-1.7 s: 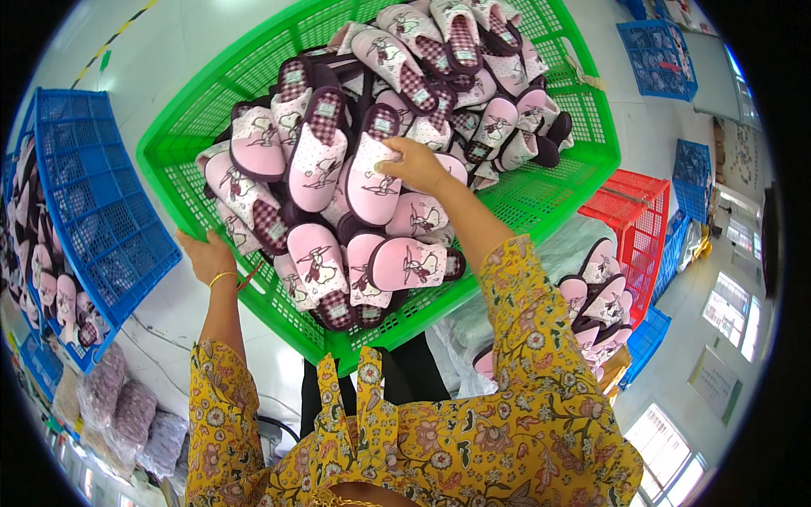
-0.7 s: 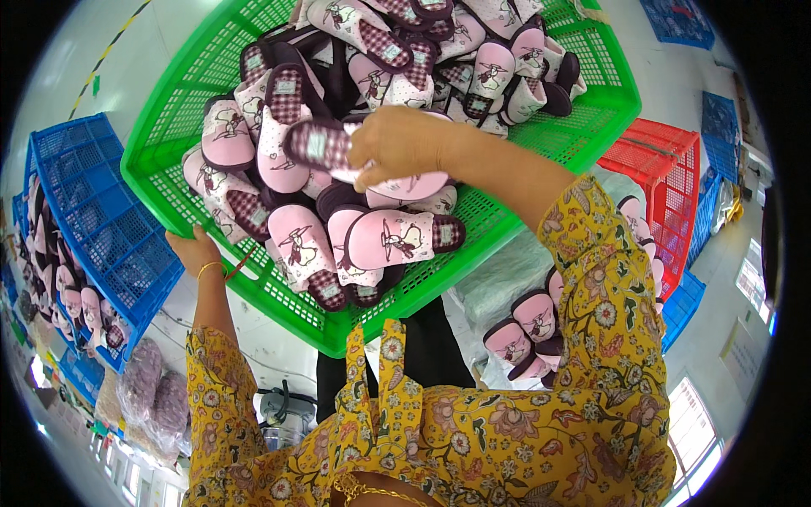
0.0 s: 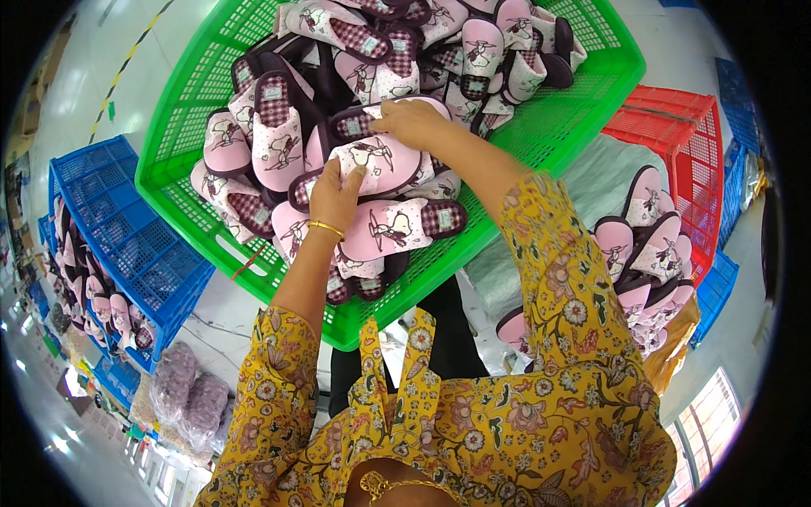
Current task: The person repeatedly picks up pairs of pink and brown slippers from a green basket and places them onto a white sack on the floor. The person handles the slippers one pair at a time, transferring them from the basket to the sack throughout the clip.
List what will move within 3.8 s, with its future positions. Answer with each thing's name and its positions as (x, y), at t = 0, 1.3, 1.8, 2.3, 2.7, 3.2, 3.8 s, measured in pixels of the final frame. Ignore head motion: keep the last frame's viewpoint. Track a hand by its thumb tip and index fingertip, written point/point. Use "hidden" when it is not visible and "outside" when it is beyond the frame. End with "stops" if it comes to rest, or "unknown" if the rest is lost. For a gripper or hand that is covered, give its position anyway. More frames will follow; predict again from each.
pair of pink and brown slippers: (367, 155) (369, 159) (363, 202) (466, 263) (611, 306) (650, 300) (639, 276)
left hand: (360, 170)/(350, 171) (350, 209)/(340, 183) (328, 269)/(331, 251) (475, 341)/(477, 336) (631, 373)/(632, 371) (658, 360)/(662, 346) (635, 347)/(634, 343)
right hand: (394, 124)/(382, 122) (408, 127)/(423, 119) (438, 246)/(446, 232) (537, 369)/(566, 329) (636, 385)/(640, 365) (669, 348)/(671, 339) (647, 297)/(650, 295)

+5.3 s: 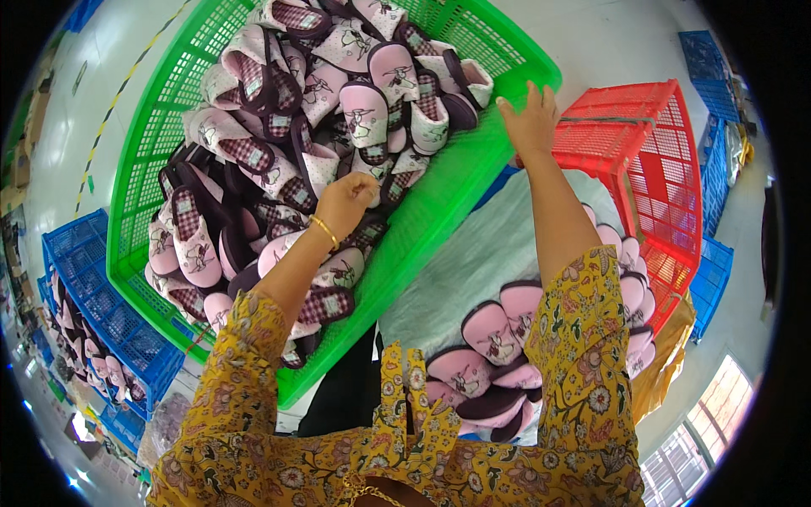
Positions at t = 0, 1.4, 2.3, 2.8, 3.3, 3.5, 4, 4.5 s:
pair of pink and brown slippers: (374, 165) (382, 140) (425, 105) (394, 174) (371, 164) (368, 180) (338, 218) (578, 408)
left hand: (371, 190)/(372, 186) (408, 146)/(407, 127) (406, 101)/(415, 94) (374, 160)/(361, 161) (360, 152)/(350, 150) (362, 173)/(354, 173) (313, 244)/(320, 225) (557, 439)/(578, 411)
right hand: (502, 102)/(532, 82) (490, 103)/(514, 90) (493, 104)/(516, 91) (490, 102)/(514, 90) (492, 103)/(517, 90) (492, 102)/(514, 89) (434, 145)/(451, 125) (581, 417)/(593, 403)

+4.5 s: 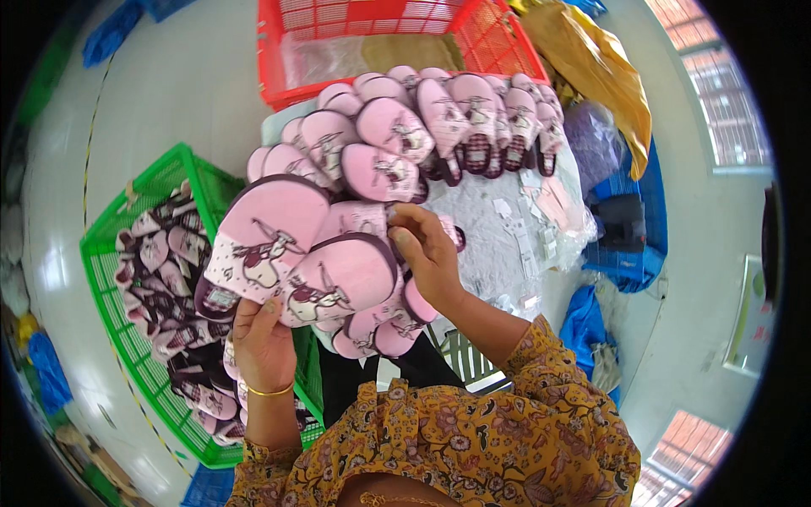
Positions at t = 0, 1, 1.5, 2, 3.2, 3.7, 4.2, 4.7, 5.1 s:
pair of pink and brown slippers: (294, 260) (505, 130) (520, 131) stops
pink and brown slipper: (158, 247) (158, 247) (158, 247) (158, 247) (158, 247) (158, 247) (158, 247) (165, 245) (137, 265)
left hand: (271, 304)/(265, 271) (511, 130)/(504, 122) (524, 152)/(523, 123) (238, 252)/(236, 248) (196, 281)/(195, 294) (197, 282)/(200, 280) (204, 262)/(207, 264) (206, 261)/(208, 259) (189, 275)/(187, 276)
right hand: (395, 235)/(398, 210) (473, 274)/(479, 265) (475, 272)/(482, 263) (443, 186)/(442, 176) (207, 182)/(201, 170) (206, 184)/(200, 172) stops

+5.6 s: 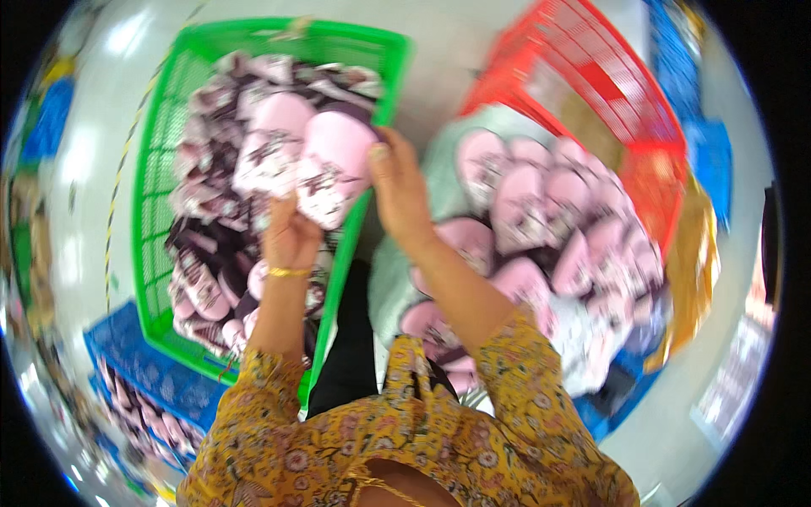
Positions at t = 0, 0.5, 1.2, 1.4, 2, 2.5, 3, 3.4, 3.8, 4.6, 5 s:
pink and brown slipper: (332, 169) (541, 323) (378, 214) (370, 184) (342, 121) (341, 122) (342, 121) (343, 121) (341, 119) (339, 139) (365, 213)
pink and brown slipper: (272, 150) (461, 259) (281, 218) (272, 217) (259, 226) hidden hidden hidden hidden hidden hidden
pink and brown slipper: hidden hidden hidden hidden (318, 185) (318, 185) (318, 185) (318, 185) (329, 169) (271, 170) (297, 200)
left hand: (296, 194)/(292, 173) (471, 309)/(470, 266) (281, 236)/(284, 237) (271, 230)/(277, 230) (276, 213)/(274, 209) (291, 195)/(291, 187) (300, 194)/(297, 191) (325, 154)/(326, 160) (330, 160)/(333, 165) (284, 209)/(287, 203) (289, 238)/(286, 219)
right hand: (377, 152)/(388, 134) (560, 316)/(555, 285) (436, 189)/(423, 189) (419, 152)/(407, 160) (348, 104)/(366, 94) (345, 112)/(364, 98) (347, 113)/(365, 99) (348, 116)/(365, 101) (343, 116)/(362, 100) (348, 105)/(359, 105) (404, 163)/(401, 165)

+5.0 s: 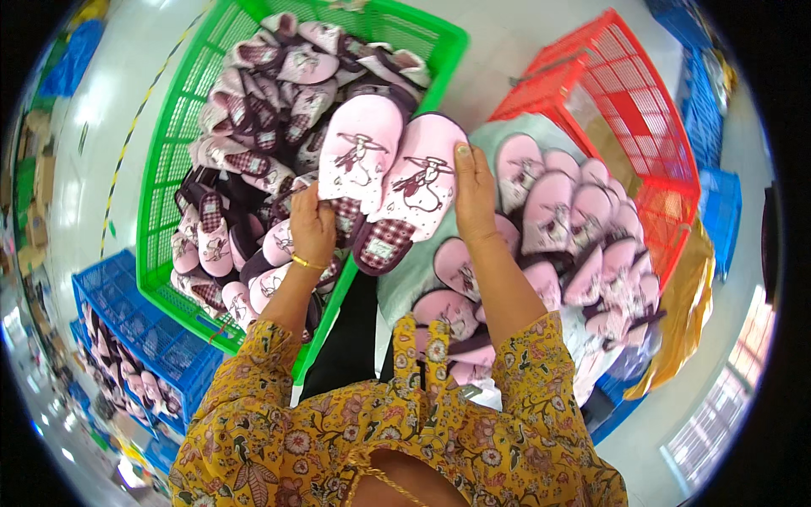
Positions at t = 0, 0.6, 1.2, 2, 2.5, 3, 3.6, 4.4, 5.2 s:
pink and brown slipper: (412, 190) (515, 257) (552, 213) (564, 207) stops
pink and brown slipper: (355, 162) (505, 237) (528, 221) (522, 199) stops
pair of pink and brown slippers: hidden hidden hidden hidden (362, 103) (365, 109) (381, 111) (352, 104) (638, 399)
left hand: (321, 203)/(322, 183) (519, 328)/(530, 306) (553, 309)/(549, 296) (397, 201)/(398, 193) (344, 160)/(340, 157) (371, 123)/(356, 113) (379, 111)/(386, 108) (346, 133)/(351, 129) (550, 355)/(564, 332)
right hand: (461, 148)/(453, 150) (637, 316)/(626, 301) (630, 263)/(631, 258) (524, 230)/(531, 220) (408, 100)/(415, 98) (410, 103)/(414, 100) (412, 106)/(413, 100) (404, 102)/(408, 97) (592, 358)/(612, 340)

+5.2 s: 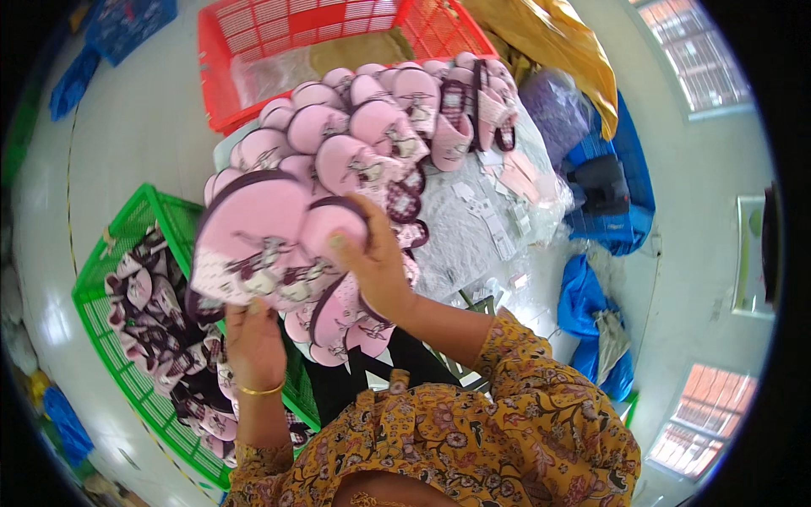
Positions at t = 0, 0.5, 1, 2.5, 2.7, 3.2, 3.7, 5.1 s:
pair of pink and brown slippers: (276, 247) (546, 156) (512, 127) hidden hidden hidden hidden hidden
pink and brown slipper: hidden hidden hidden (192, 251) (192, 251) (193, 246) (210, 242) (218, 320)
left hand: (256, 303)/(250, 277) (517, 180)/(506, 176) (509, 133)/(502, 128) (190, 308)/(192, 308) (190, 297)/(191, 296) (183, 231)/(172, 240) (189, 230)/(194, 241) (201, 322)/(204, 318)
right hand: (335, 239)/(350, 196) (491, 267)/(496, 258) (497, 313)/(502, 307) (167, 238)/(167, 224) (152, 224)/(148, 214) (159, 227)/(160, 225) stops

